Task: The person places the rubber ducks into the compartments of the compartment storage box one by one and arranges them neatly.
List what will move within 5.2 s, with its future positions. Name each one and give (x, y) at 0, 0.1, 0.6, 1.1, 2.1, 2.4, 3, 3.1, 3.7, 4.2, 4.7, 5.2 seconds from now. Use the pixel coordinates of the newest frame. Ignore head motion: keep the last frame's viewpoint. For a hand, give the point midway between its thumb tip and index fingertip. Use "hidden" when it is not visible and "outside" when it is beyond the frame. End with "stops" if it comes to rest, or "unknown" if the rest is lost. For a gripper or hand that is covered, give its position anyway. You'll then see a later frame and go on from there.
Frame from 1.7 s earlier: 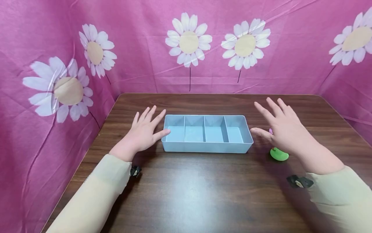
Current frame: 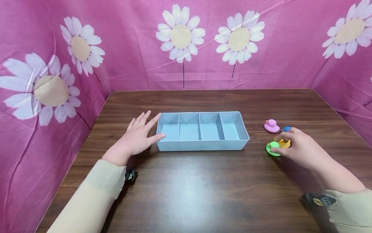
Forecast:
green rubber duck: (274, 149) (274, 149) (273, 149) (273, 149) (264, 125) (250, 116) (225, 112) (221, 112) (199, 113) (179, 118) (171, 121) (167, 124)
right hand: (279, 149) (280, 149) (277, 148) (278, 149) (270, 125) (255, 117) (229, 113) (226, 113) (204, 114) (183, 119) (173, 122) (170, 124)

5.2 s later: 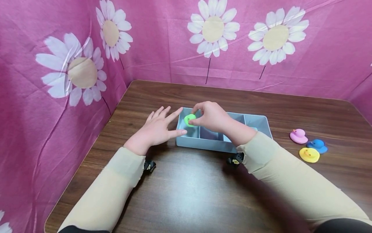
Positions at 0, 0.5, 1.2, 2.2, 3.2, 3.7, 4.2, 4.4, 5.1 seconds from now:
green rubber duck: (191, 120) (190, 125) (189, 128) stops
right hand: (193, 121) (193, 124) (192, 127) (191, 128) (218, 113) (295, 112) (333, 137) (329, 149) (325, 155)

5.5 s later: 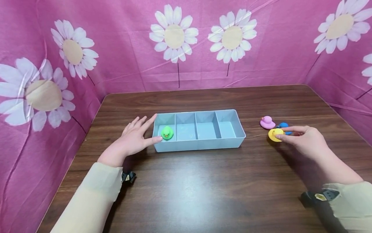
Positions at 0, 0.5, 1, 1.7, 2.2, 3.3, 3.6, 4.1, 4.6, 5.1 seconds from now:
yellow rubber duck: (276, 135) (261, 122) (239, 113) (205, 114) (193, 117) (186, 127) (185, 130) stops
right hand: (285, 134) (271, 121) (245, 111) (209, 112) (197, 116) (189, 126) (188, 128) stops

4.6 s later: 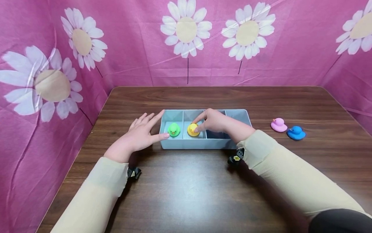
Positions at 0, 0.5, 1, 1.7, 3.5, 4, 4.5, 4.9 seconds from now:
blue rubber duck: (296, 133) (296, 133) (296, 133) hidden (299, 133) (297, 127) (283, 118) (269, 115)
right hand: (197, 129) (197, 129) (198, 129) (229, 117) (305, 131) (303, 125) (288, 117) (273, 113)

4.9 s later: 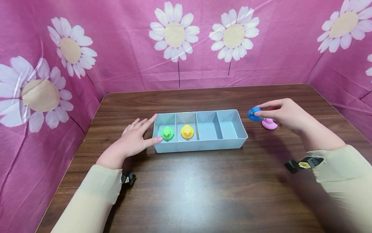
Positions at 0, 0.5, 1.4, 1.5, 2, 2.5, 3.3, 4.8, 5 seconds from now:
blue rubber duck: (255, 114) (240, 112) (216, 119) (214, 119) (207, 123) (208, 125) (208, 130) stops
right hand: (260, 111) (244, 110) (219, 117) (217, 118) (210, 122) (211, 124) (210, 128) stops

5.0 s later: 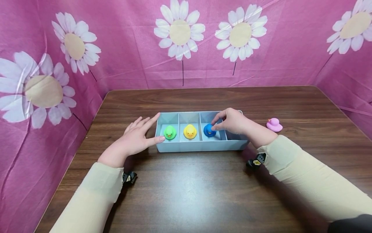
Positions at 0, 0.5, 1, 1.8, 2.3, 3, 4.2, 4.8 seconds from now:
pink rubber duck: (274, 125) (274, 125) (274, 125) (274, 125) (276, 125) (274, 119) (249, 115) (239, 117)
right hand: (216, 128) (216, 127) (225, 117) (284, 119) (281, 121) (277, 115) (253, 111) (243, 115)

